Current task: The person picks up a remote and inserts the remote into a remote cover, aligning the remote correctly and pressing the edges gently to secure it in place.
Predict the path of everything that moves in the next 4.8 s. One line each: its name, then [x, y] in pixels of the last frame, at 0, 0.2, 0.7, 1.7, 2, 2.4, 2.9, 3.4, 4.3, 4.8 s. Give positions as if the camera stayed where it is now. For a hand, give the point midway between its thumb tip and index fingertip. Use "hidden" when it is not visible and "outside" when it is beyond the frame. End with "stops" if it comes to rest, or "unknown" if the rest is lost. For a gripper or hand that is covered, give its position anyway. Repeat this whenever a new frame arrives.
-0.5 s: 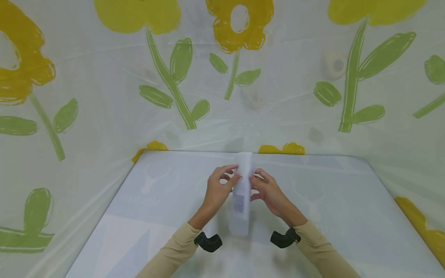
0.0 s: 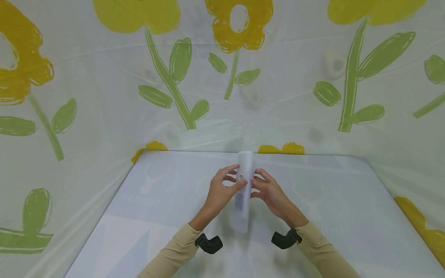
white remote control: [243, 186] [243, 186] [246, 189] [245, 191] [245, 191] [243, 193] [248, 198] [250, 202] [245, 202] [246, 205]
translucent remote cover: [242, 198] [242, 198] [246, 200] [244, 202] [245, 203] [243, 204] [248, 208] [251, 212] [246, 211] [247, 213]
right hand: [250, 175] [250, 176] [251, 178] [253, 178] [254, 176] [256, 169] [256, 165] [256, 167] [253, 178] [252, 183]

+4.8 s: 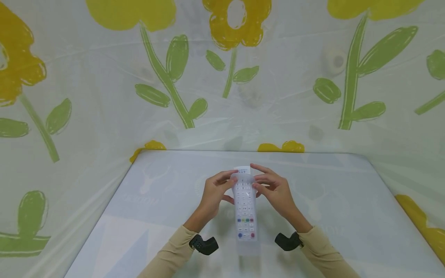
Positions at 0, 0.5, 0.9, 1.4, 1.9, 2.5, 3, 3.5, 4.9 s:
white remote control: [245, 205] [245, 208] [248, 203] [247, 207] [249, 210] [249, 211] [244, 209] [245, 211] [247, 216]
left hand: [236, 176] [237, 179] [235, 176] [234, 182] [236, 183] [238, 182] [234, 180] [235, 179] [234, 186]
right hand: [251, 183] [252, 183] [253, 177] [253, 172] [254, 175] [254, 177] [253, 186] [253, 187] [251, 179]

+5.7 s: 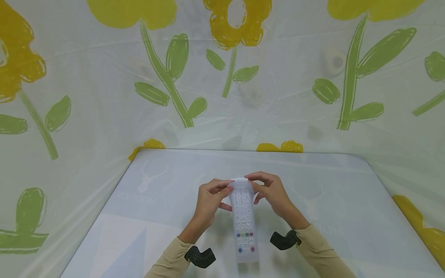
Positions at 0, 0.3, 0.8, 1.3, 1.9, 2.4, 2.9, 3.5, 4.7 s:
white remote control: [243, 217] [243, 219] [244, 218] [242, 217] [243, 220] [245, 220] [246, 219] [241, 215] [247, 204]
translucent remote cover: [244, 222] [244, 223] [244, 221] [242, 221] [244, 222] [246, 222] [247, 220] [241, 217] [246, 206]
left hand: [231, 186] [233, 186] [233, 184] [233, 181] [235, 183] [235, 183] [234, 183] [232, 179] [244, 182]
right hand: [246, 181] [248, 183] [248, 182] [250, 189] [252, 189] [253, 186] [253, 181] [247, 187] [252, 177]

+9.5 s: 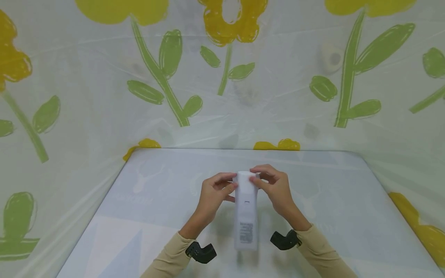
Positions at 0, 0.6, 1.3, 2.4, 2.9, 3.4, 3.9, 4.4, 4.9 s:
left hand: [235, 181] [237, 181] [242, 179] [244, 183] [242, 182] [239, 183] stops
right hand: [250, 176] [247, 178] [253, 179] [253, 181] [250, 182] [251, 181] [248, 182] [247, 184] [247, 186]

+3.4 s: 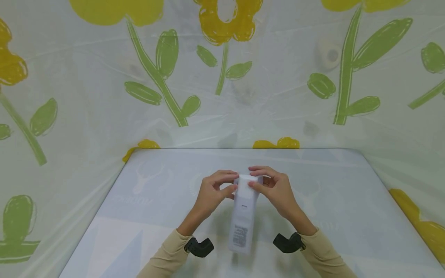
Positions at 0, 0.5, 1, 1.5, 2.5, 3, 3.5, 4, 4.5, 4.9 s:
white remote control: [243, 213] [241, 214] [241, 215] [242, 217] [241, 217] [241, 215] [240, 216] [238, 215] [237, 213] [233, 213]
translucent remote cover: [243, 215] [241, 215] [241, 216] [242, 219] [241, 219] [241, 216] [240, 217] [238, 216] [237, 215] [233, 215]

